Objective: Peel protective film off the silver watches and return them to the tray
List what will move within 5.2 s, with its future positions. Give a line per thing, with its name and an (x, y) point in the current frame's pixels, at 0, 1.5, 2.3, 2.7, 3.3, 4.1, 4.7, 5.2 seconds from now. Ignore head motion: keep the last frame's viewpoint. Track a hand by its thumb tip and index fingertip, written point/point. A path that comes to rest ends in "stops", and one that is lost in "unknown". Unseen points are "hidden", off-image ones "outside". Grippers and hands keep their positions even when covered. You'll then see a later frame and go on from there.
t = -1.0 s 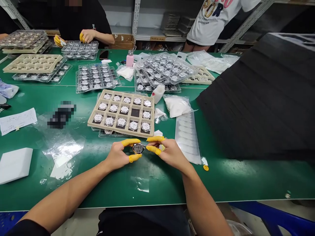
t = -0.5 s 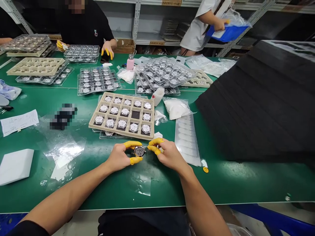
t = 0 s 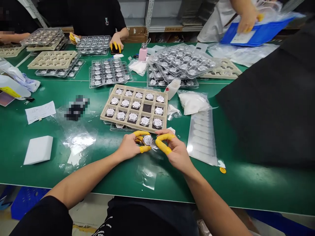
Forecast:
silver watch: (147, 140) (147, 141) (148, 142) (148, 142) (147, 143) (147, 143) (147, 144) (150, 107)
left hand: (151, 149)/(149, 134) (150, 150)/(149, 137) (150, 151)/(149, 136) (150, 150)/(149, 137) (148, 152)/(150, 139) (149, 152)/(151, 139) (149, 153)/(151, 139) (149, 152)/(153, 142)
right hand: (159, 142)/(159, 141) (149, 140)/(151, 140) (160, 135)/(154, 140) (152, 141)/(152, 142) (145, 145)/(150, 141) (145, 145)/(150, 139) (145, 144)/(151, 139) (150, 107)/(154, 105)

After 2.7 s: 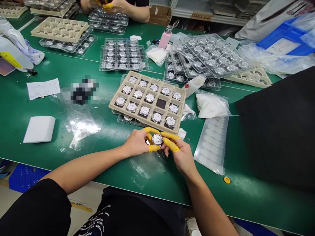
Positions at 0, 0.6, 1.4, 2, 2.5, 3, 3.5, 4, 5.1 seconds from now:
silver watch: (157, 140) (156, 141) (156, 140) (156, 142) (166, 102) (160, 102) stops
silver watch: (174, 108) (174, 108) (174, 108) (174, 108) (174, 108) (174, 108) (180, 105) (158, 141) (156, 137)
small white wiping cloth: (182, 134) (182, 134) (182, 134) (182, 134) (182, 134) (182, 134) (182, 134) (182, 134) (190, 131)
left hand: (158, 149)/(159, 135) (155, 150)/(159, 136) (156, 150)/(159, 136) (157, 151)/(160, 137) (156, 149)/(162, 141) (156, 149)/(162, 142) (161, 149)/(160, 138) (158, 150)/(159, 135) (157, 145)/(156, 130)
right hand: (163, 140)/(160, 140) (155, 142)/(159, 139) (155, 142)/(160, 137) (154, 141)/(160, 136) (166, 102)/(170, 100) (180, 110)/(180, 108) (173, 110)/(182, 103) (158, 143)/(166, 139) (187, 130)/(185, 129)

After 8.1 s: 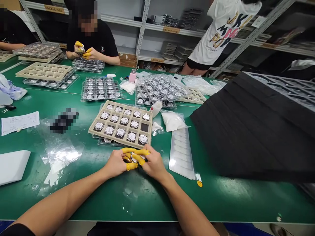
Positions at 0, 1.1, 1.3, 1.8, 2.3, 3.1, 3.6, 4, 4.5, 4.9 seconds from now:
silver watch: (134, 157) (136, 161) (137, 160) (139, 169) (140, 170) (134, 155) (134, 156) stops
left hand: (137, 168)/(137, 153) (137, 165)/(137, 155) (137, 167)/(138, 156) (138, 173)/(142, 165) (139, 177)/(143, 164) (137, 163)/(136, 149) (138, 165)/(137, 150) stops
right hand: (138, 157)/(135, 157) (145, 160)/(143, 151) (148, 158)/(146, 155) (147, 162)/(143, 162) (146, 157)/(142, 157) (142, 156)/(142, 155) (139, 157)/(140, 155) stops

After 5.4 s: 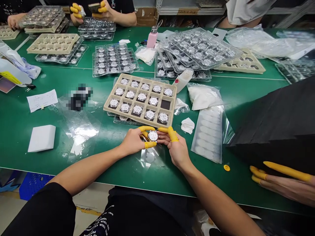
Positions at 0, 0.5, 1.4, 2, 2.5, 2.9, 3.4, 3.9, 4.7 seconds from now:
silver watch: (153, 136) (153, 137) (161, 135) (165, 105) stops
silver watch: (168, 92) (168, 92) (168, 92) (167, 93) (179, 81) (152, 135) (151, 132) (151, 132) (147, 132)
small white wiping cloth: (188, 126) (188, 126) (188, 126) (188, 126) (188, 126) (188, 126) (188, 126) (190, 119) (153, 133)
left hand: (156, 145)/(154, 130) (153, 147)/(154, 133) (157, 143)/(154, 125) (151, 142)/(158, 136) (156, 145)/(156, 137) (155, 146)/(155, 132) (154, 142)/(152, 127) stops
right hand: (169, 128)/(160, 130) (149, 142)/(153, 139) (163, 131)/(168, 128) (171, 92)/(173, 92) (170, 85)/(176, 82) (147, 141)/(155, 133) (187, 129)/(189, 128) (192, 119)/(191, 118) (155, 138)/(149, 137)

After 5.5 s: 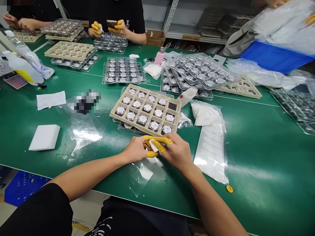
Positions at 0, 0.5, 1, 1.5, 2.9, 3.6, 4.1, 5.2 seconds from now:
silver watch: (150, 146) (150, 146) (153, 145) (158, 146) stops
small white wiping cloth: (154, 146) (153, 152) (153, 154) (180, 145) hidden hidden hidden (183, 155)
right hand: (160, 144)/(157, 144) (159, 146)/(157, 145) (160, 146)/(158, 146) (184, 140)/(181, 139) (162, 147)/(162, 146) (159, 147)/(161, 146) (161, 148)/(162, 147) (170, 142)/(163, 143)

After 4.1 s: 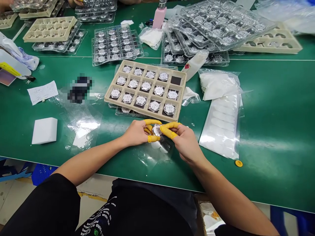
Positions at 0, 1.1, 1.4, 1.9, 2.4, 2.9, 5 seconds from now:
silver watch: (157, 130) (156, 129) (156, 129) (155, 129) (154, 130) (173, 110) (183, 63)
left hand: (159, 140)/(161, 125) (160, 140)/(161, 124) (158, 140)/(160, 124) (158, 140)/(159, 125) (156, 141)/(158, 126) (164, 142)/(163, 122) (151, 124)/(150, 123)
right hand: (159, 129)/(162, 128) (170, 122)/(163, 124) (166, 124)/(163, 133) (161, 126)/(162, 135) (152, 132)/(156, 130) (181, 107)/(184, 101) (130, 85)/(124, 81)

